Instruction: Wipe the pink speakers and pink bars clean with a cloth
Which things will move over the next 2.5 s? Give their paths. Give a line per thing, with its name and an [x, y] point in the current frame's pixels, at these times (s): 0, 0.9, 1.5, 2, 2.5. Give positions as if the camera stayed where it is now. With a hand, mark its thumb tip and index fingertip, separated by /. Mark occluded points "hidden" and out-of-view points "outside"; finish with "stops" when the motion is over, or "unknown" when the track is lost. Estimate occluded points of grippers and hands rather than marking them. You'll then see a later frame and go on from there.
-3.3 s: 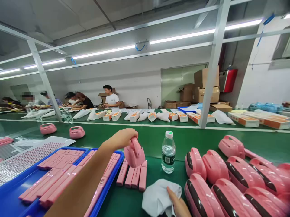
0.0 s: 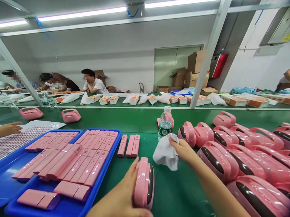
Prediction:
white cloth: [166, 152] [152, 165] [151, 166] [168, 166] [165, 166]
pink speaker with handle: [144, 183] [142, 174] [138, 172] [145, 182] [144, 181]
left hand: [149, 213]/[144, 162] [140, 156]/[144, 146] [140, 160]/[143, 148] [129, 163]/[137, 150] [127, 160]/[138, 158]
right hand: [166, 137]/[168, 147] [151, 176]/[147, 155] [149, 179]/[144, 160] [156, 176]/[161, 150] [154, 184]/[155, 157]

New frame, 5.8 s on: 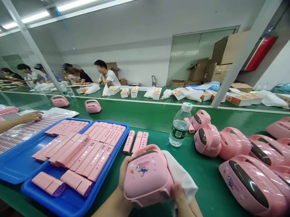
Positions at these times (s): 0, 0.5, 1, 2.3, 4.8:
white cloth: [182, 178] [155, 197] [173, 200] hidden [168, 169]
pink speaker with handle: [148, 176] [175, 177] [179, 162] [150, 116] [158, 118]
left hand: [145, 152]/[155, 148] [150, 154]/[150, 144] [169, 131]/[161, 143] [145, 113]/[143, 112] [125, 126]/[124, 122]
right hand: [172, 190]/[170, 169] [177, 159]/[162, 158] [178, 160]/[175, 170] unknown

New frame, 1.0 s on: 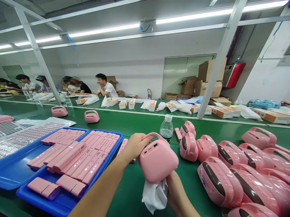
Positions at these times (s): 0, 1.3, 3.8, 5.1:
white cloth: [155, 195] hidden [155, 173] [166, 163]
pink speaker with handle: [158, 159] [141, 125] [145, 127] [145, 127]
pink bar: hidden hidden [110, 142] [145, 169]
left hand: [153, 136]/[147, 146] [138, 123]/[136, 122] [119, 134]/[118, 131] [143, 146]/[155, 158]

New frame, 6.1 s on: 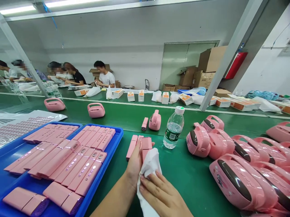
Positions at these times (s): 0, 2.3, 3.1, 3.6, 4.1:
white cloth: [149, 178] [165, 165] hidden hidden [174, 164]
pink bar: hidden [160, 184] [125, 152] stops
pink bar: hidden hidden hidden [67, 156] [148, 166]
right hand: [149, 204]/[141, 186] [159, 190]/[157, 161] unknown

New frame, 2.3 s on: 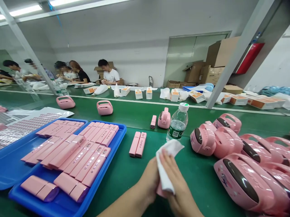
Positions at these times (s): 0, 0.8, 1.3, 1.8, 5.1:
white cloth: [167, 163] hidden hidden [177, 162] [145, 192]
pink bar: [162, 181] [128, 149] stops
pink bar: hidden hidden [74, 151] [150, 163] hidden
left hand: [167, 153]/[173, 162] [126, 142]/[124, 138] [78, 152]/[74, 151] [152, 153]/[158, 163] unknown

